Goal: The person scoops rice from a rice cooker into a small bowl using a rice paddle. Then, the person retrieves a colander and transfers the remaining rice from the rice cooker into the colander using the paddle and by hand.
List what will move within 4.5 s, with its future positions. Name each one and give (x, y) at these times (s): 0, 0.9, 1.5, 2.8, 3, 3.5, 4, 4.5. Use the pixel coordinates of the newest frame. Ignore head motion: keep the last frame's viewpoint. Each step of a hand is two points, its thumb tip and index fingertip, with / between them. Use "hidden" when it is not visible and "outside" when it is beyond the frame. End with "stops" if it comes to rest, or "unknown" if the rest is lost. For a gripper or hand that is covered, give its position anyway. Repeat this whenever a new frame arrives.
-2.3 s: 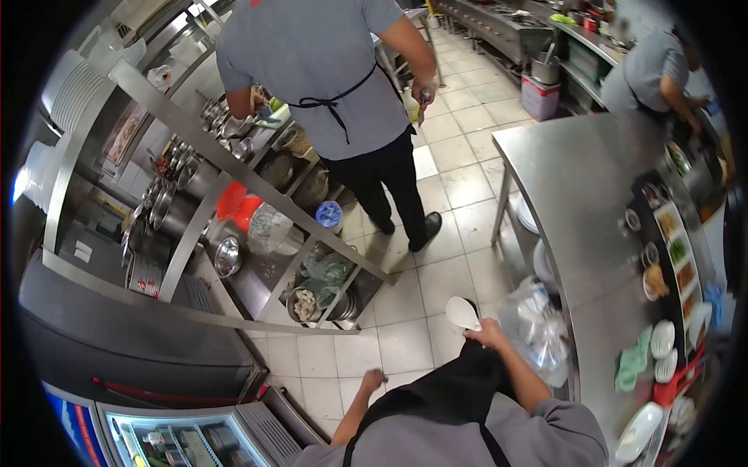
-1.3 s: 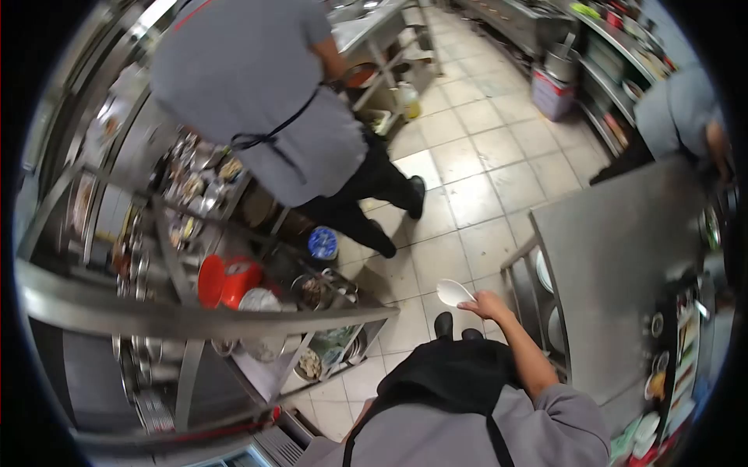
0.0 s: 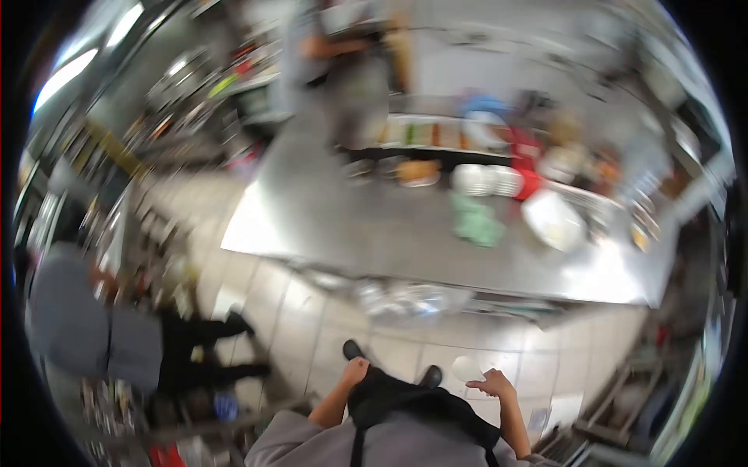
white rice paddle: (470, 370) (568, 439) (594, 431) hidden hidden hidden hidden hidden
left hand: (366, 362)/(366, 364) (613, 367)/(608, 369) (649, 359)/(647, 361) (717, 281)/(716, 283) (717, 279)/(717, 281) (719, 273)/(719, 275) unknown
right hand: (468, 385)/(482, 386) (561, 438)/(554, 442) (593, 427)/(588, 434) unknown

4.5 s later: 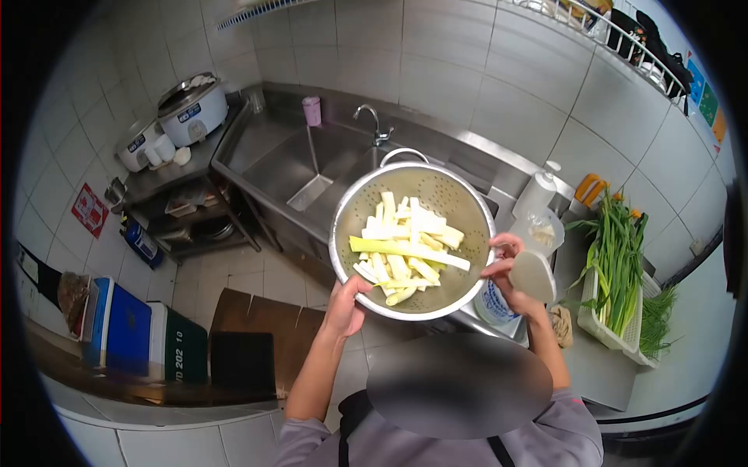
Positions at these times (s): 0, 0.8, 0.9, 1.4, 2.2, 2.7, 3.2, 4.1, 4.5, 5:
white rice paddle: (529, 274) (464, 217) (458, 216) (418, 195) hidden (658, 265) (682, 258) (329, 115) (250, 148) (219, 134)
steel colander: (413, 241) (331, 250) (324, 246) (339, 254) (543, 337) (656, 303) (688, 281) (292, 177) (221, 216) (175, 180)
cut pale leek stalks: (404, 248) (343, 254) (337, 252) (354, 271) (563, 342) (615, 311) (603, 324) (603, 324) hidden hidden
left hand: (366, 283)/(375, 259) (309, 299)/(294, 274) (306, 299)/(291, 273) (297, 294)/(298, 272) (314, 241)/(345, 206) (484, 326)/(514, 289) (488, 326)/(522, 295) (216, 223)/(228, 211) (212, 249)/(218, 246) (161, 199)/(163, 199)
right hand: (495, 272)/(486, 267) (449, 244)/(442, 243) (442, 245)/(435, 245) (407, 220)/(410, 218) (543, 438)/(599, 411) (662, 309)/(672, 282) (690, 300)/(702, 258) (307, 158)/(319, 140) (243, 162)/(254, 158) (215, 144)/(221, 147)

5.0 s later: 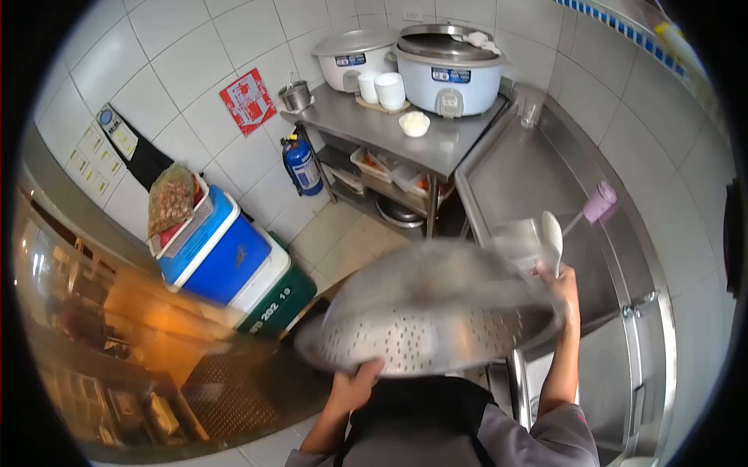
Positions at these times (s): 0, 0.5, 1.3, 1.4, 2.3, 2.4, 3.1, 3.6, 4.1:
white rice paddle: (553, 242) (521, 158) (557, 167) (562, 171) (574, 156) (576, 141) (566, 127) (575, 145) (577, 169)
steel colander: (429, 313) (403, 181) (507, 156) (514, 158) (534, 135) (536, 119) (529, 109) (524, 127) (528, 148)
white cloth: (479, 41) (479, 41) (479, 41) (481, 40) (520, 64) (515, 109) (506, 133) (511, 85) (471, 55)
left hand: (377, 362)/(379, 350) (356, 209)/(360, 211) (450, 35)/(452, 36) (462, 39)/(464, 35) (524, 28)/(528, 32) (530, 106)/(541, 99) (524, 132)/(533, 127) (524, 64)/(528, 52) (467, 44)/(481, 40)
right hand: (540, 264)/(537, 270) (505, 168)/(500, 184) (533, 167)/(541, 172) (539, 172)/(545, 177) (552, 152)/(555, 155) (552, 137)/(557, 140) (548, 125)/(554, 126) (551, 143)/(556, 145) (554, 165)/(558, 169)

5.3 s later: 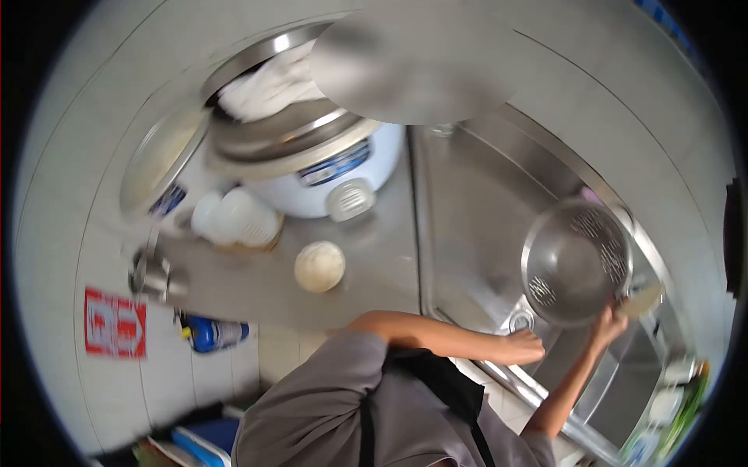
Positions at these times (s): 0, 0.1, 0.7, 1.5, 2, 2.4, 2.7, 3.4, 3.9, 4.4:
white rice paddle: (638, 304) (643, 309) (267, 248) (195, 98) (205, 127) (170, 161) (189, 138) (174, 179) (165, 187) (151, 130)
steel colander: (575, 263) (580, 270) (229, 317) (100, 175) (106, 162) (107, 160) (109, 161) (111, 159) (113, 159) (127, 157)
cooked white rice: (166, 158) (166, 158) (166, 158) (166, 158) (189, 175) (164, 184) (188, 180) (172, 188) (163, 193) (130, 146)
left hand: (522, 356)/(522, 354) (520, 349)/(521, 346) (227, 364)/(234, 349) (105, 203)/(108, 198) (112, 186)/(113, 185) (111, 186)/(113, 186) (112, 189)/(117, 186) (113, 186)/(116, 183) (114, 183)/(113, 179) (122, 180)/(121, 173)
right hand: (611, 297)/(617, 293) (616, 303)/(622, 298) (256, 283)/(271, 268) (189, 108)/(190, 106) (205, 125)/(205, 125) (170, 167)/(169, 168) (191, 133)/(191, 132) (175, 183)/(173, 184) (166, 189)/(169, 190) (154, 129)/(157, 130)

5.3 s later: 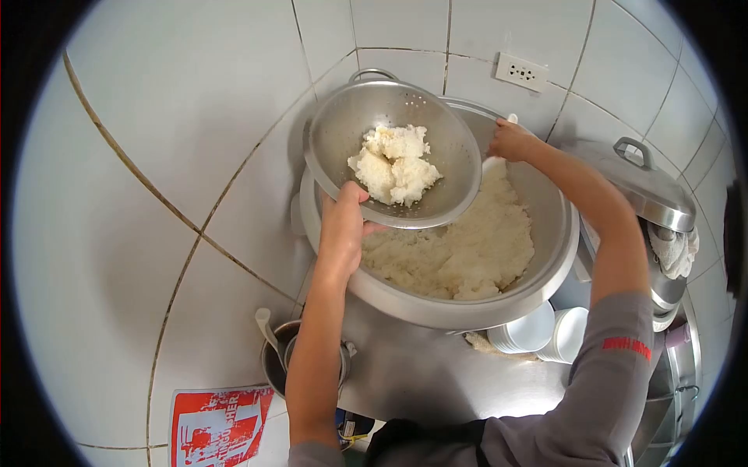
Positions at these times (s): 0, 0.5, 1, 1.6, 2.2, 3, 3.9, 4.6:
white rice paddle: (494, 165) (478, 207) (464, 233) (457, 255) (416, 97) (513, 260) (464, 209) (497, 138)
steel colander: (393, 154) (377, 146) (371, 143) (373, 144) (410, 166) (383, 148) stops
cooked white rice: (394, 163) (373, 160) (369, 157) (375, 160) (411, 176) (378, 153) (382, 161) (385, 175)
left hand: (360, 189)/(368, 187) (352, 187)/(352, 177) (347, 187)/(347, 179) (353, 186)/(351, 174) (370, 190)/(380, 188) (352, 189)/(353, 177) (357, 188)/(348, 171) (355, 189)/(357, 171)
right hand: (504, 159)/(499, 162) (490, 217)/(489, 212) (474, 239)/(464, 234) (449, 249)/(456, 253) (441, 104)/(442, 89) (516, 256)/(510, 252) (453, 185)/(466, 206) (494, 133)/(509, 153)

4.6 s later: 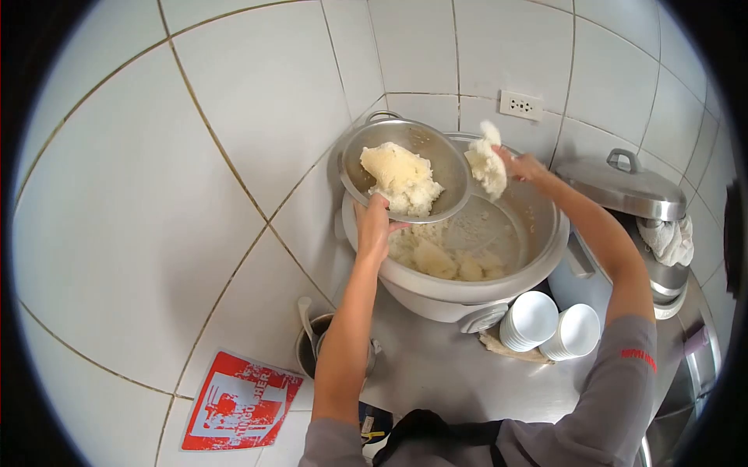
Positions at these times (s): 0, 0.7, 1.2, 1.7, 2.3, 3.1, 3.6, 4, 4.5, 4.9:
white rice paddle: (496, 162) (452, 150) (419, 190) (498, 182) (485, 199) (465, 223) (435, 262) (445, 263) (510, 174) (439, 141)
steel colander: (404, 169) (415, 175) (426, 185) (405, 170) (400, 172) (397, 169) (398, 169) (399, 171) (401, 172) (405, 175)
cooked white rice: (401, 179) (422, 174) (424, 191) (408, 176) (402, 175) (399, 174) (400, 175) (400, 177) (402, 178) (410, 173)
left hand: (384, 199)/(386, 188) (388, 200)/(397, 196) (395, 203)/(404, 203) (383, 194)/(391, 190) (377, 195)/(377, 190) (376, 196)/(377, 189) (377, 198)/(375, 190) (376, 199)/(373, 191) (383, 197)/(390, 193) (385, 199)/(390, 194)
right hand: (490, 158)/(509, 175) (452, 141)/(483, 140) (454, 175)/(443, 174) (509, 169)/(507, 166) (432, 205)/(425, 204) (479, 215)/(470, 210) (440, 270)/(443, 251) (447, 256)/(459, 261) (503, 156)/(507, 185) (452, 146)/(452, 132)

